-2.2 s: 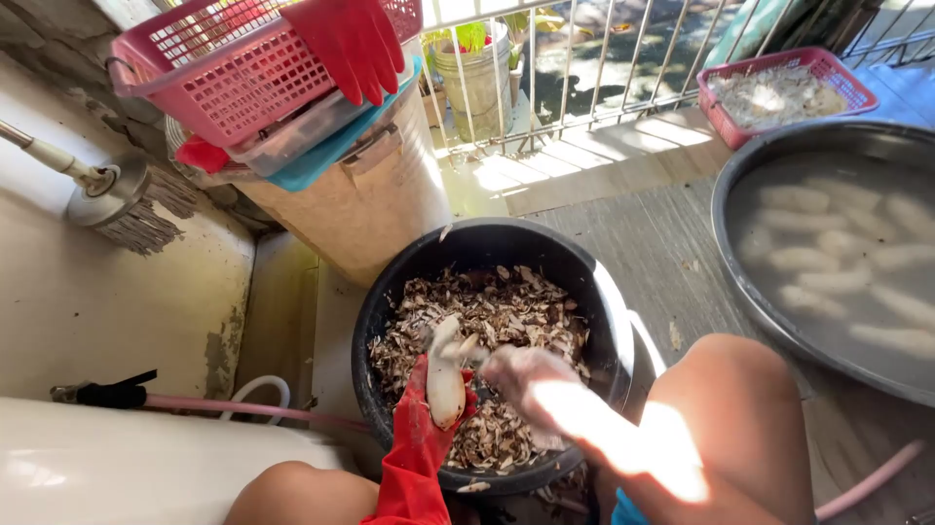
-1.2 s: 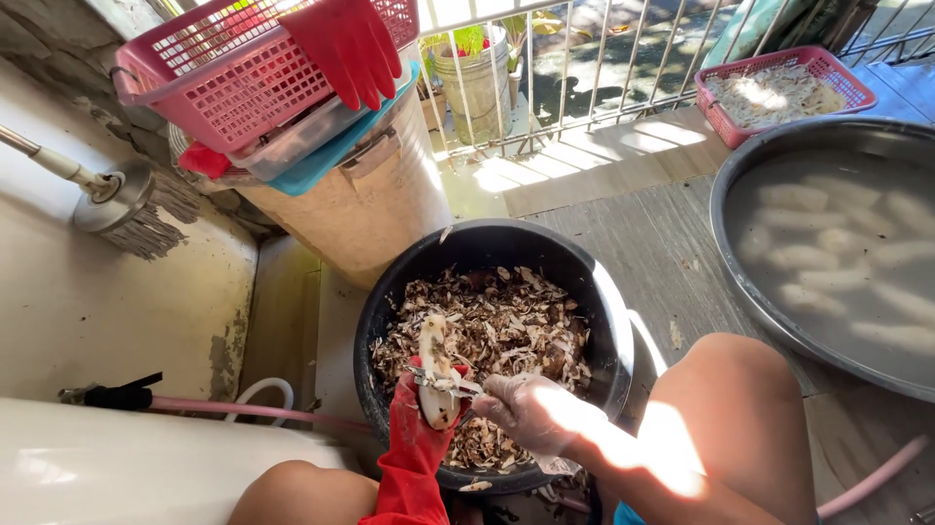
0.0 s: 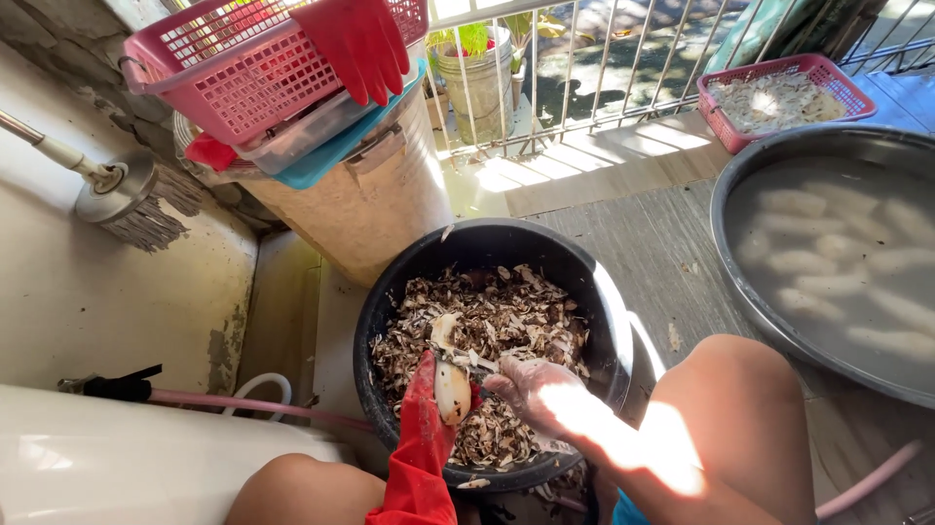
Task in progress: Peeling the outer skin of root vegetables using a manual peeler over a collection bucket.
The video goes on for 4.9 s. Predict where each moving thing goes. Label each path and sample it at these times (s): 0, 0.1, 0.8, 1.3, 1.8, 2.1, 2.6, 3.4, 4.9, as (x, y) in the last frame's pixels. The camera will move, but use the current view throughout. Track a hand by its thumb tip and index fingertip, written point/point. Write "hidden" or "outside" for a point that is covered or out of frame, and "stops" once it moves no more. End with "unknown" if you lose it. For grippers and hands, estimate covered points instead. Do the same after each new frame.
metal hand peeler: (476, 363) (478, 357) (472, 374) (478, 355) (481, 368) (484, 350) (477, 370) (477, 354) (447, 399)
left hand: (427, 356)/(449, 355) (428, 356)/(466, 363) (417, 354)/(439, 335) (429, 357)/(471, 361) (434, 356)/(464, 354) (437, 355)/(474, 366) (419, 357)/(444, 348) (429, 360)/(465, 361) (429, 366)/(449, 376)
right hand: (488, 381)/(505, 364) (484, 380)/(512, 391) (643, 458)/(625, 443) (490, 375)/(512, 391) (540, 405)/(522, 374) (497, 368)/(515, 383) (496, 375)/(516, 395) (489, 375)/(500, 386) (472, 406)/(481, 406)

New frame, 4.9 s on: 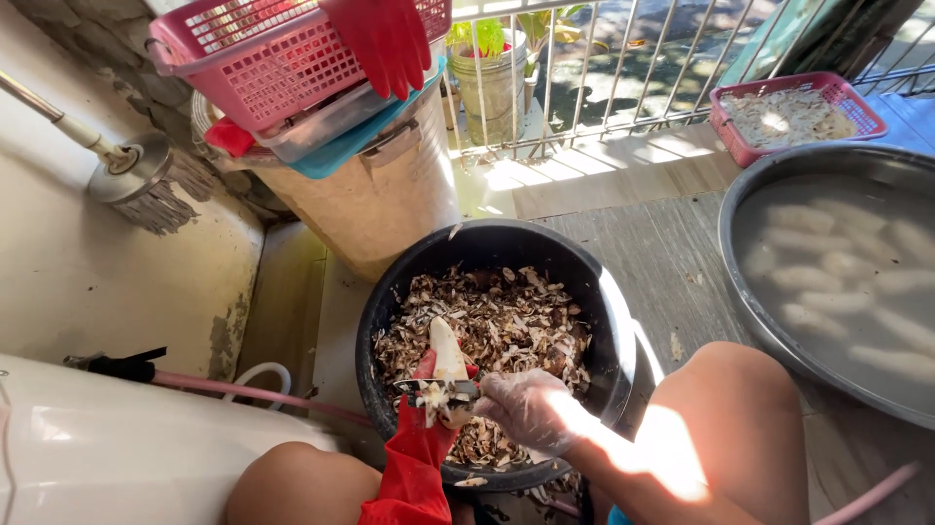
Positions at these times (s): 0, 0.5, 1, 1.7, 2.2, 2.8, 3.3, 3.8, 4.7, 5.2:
pale cassava root: (449, 367) (457, 376) (457, 373) (493, 382) (475, 413) (466, 397) (475, 398) (473, 401) (479, 402) (454, 396)
metal hand peeler: (451, 391) (479, 341) (510, 314) (524, 306) (475, 344) (470, 356) (496, 325) (492, 326) (486, 336) (469, 362)
left hand: (432, 358)/(452, 370) (440, 352)/(476, 360) (438, 348)/(473, 344) (424, 359)/(482, 351) (458, 366)/(483, 365) (445, 359)/(466, 348) (478, 400)/(473, 338) (484, 404)/(480, 346) (488, 417)/(481, 359) (426, 361)/(458, 352)
right hand: (476, 398)/(484, 399) (492, 363)/(498, 357) (519, 348)/(509, 346) (519, 322)/(511, 332) (489, 365)/(506, 386) (489, 376)/(519, 389) (511, 345)/(518, 365) (514, 355)/(503, 354) (507, 366)/(520, 374) (487, 377)/(519, 388)

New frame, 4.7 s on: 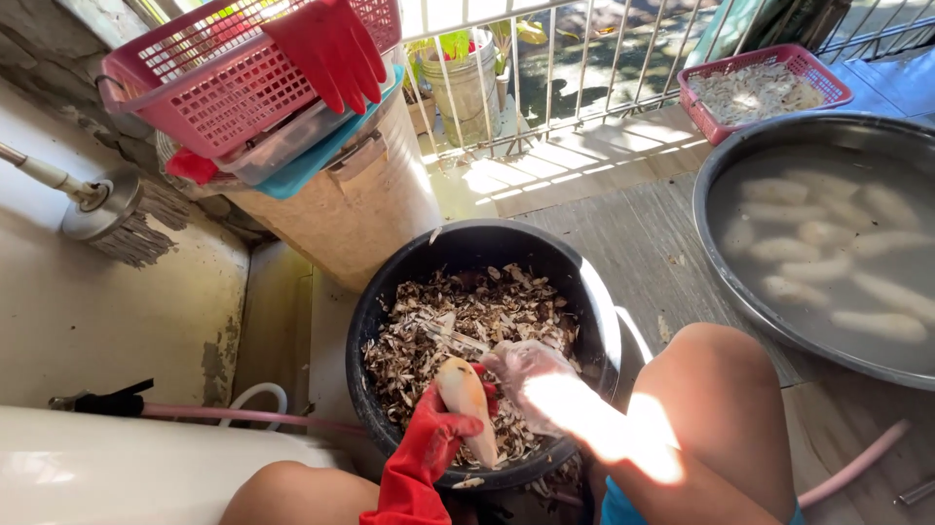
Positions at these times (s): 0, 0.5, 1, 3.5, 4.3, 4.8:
pale cassava root: (467, 410) (443, 406) (449, 413) (446, 417) (428, 406) (441, 420)
metal hand peeler: (465, 344) (452, 371) (454, 366) (454, 362) (433, 421) (448, 380)
left hand: (477, 424)/(467, 367) (412, 375)/(444, 362) (416, 377)/(444, 361) (422, 371)/(439, 368) (405, 405)/(436, 391) (430, 373)/(443, 366)
right hand: (488, 372)/(502, 379) (471, 384)/(504, 392) (470, 373)/(492, 399) (470, 378)/(492, 401) (468, 394)/(486, 425) (467, 386)/(482, 412)

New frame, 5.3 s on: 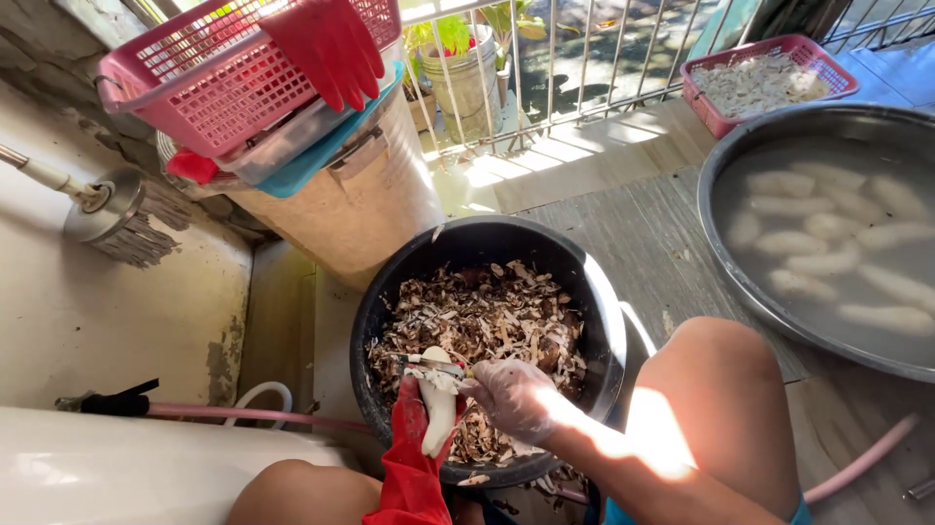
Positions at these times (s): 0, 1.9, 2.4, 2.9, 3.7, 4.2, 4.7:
pale cassava root: (438, 403) (455, 413) (453, 407) (442, 404) (450, 398) (445, 378) (452, 379)
metal hand peeler: (443, 369) (460, 334) (458, 340) (467, 362) (466, 343) (453, 373) (468, 344)
left hand: (406, 380)/(433, 360) (452, 372)/(461, 358) (453, 395)/(450, 351) (443, 377)/(443, 350) (474, 408)/(452, 359) (458, 401)/(455, 368) (464, 404)/(462, 356)
right hand: (468, 383)/(494, 401) (501, 339)/(509, 354) (493, 368)/(503, 375) (481, 380)/(502, 377) (504, 358)/(518, 361) (473, 373)/(493, 388) (485, 367)/(497, 375)

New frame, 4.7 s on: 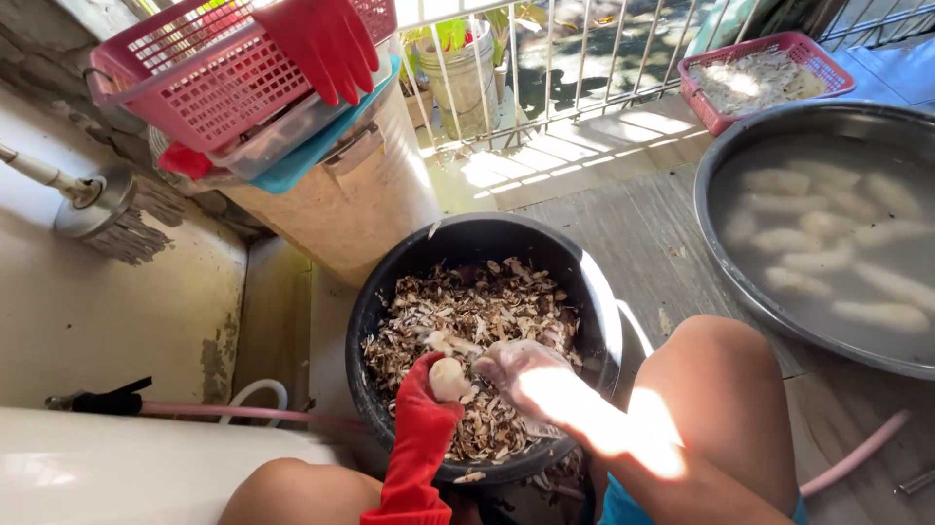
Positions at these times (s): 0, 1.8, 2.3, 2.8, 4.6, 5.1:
pale cassava root: (447, 382) (439, 413) (434, 410) (448, 414) (430, 401) (444, 411)
metal hand peeler: (463, 347) (461, 342) (460, 346) (481, 351) (465, 369) (466, 346)
left hand: (458, 407)/(457, 359) (421, 361)/(454, 364) (412, 361)/(443, 356) (422, 359)/(466, 365) (394, 358)/(427, 350) (421, 374)/(449, 361)

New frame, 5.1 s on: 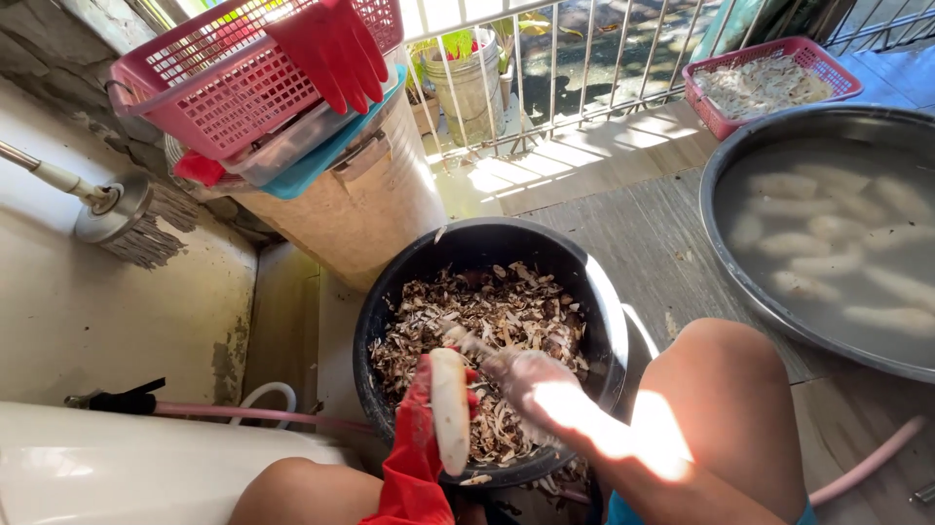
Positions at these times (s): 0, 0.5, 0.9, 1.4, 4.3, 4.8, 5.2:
pale cassava root: (450, 410) (436, 400) (447, 409) (450, 410) (450, 413) (461, 414) (433, 397)
metal hand peeler: (472, 346) (456, 374) (486, 351) (494, 335) (466, 353) (463, 359) (476, 352)
left hand: (427, 373)/(455, 360) (406, 358)/(437, 357) (423, 358)/(460, 354) (424, 360)/(459, 350) (427, 363)/(475, 369) (477, 396)/(465, 369) (402, 356)/(437, 350)
right hand: (482, 368)/(492, 386) (471, 384)/(497, 406) (484, 348)/(497, 343) (500, 346)/(496, 355) (502, 360)/(513, 378) (484, 370)/(498, 386) (503, 365)/(514, 366)

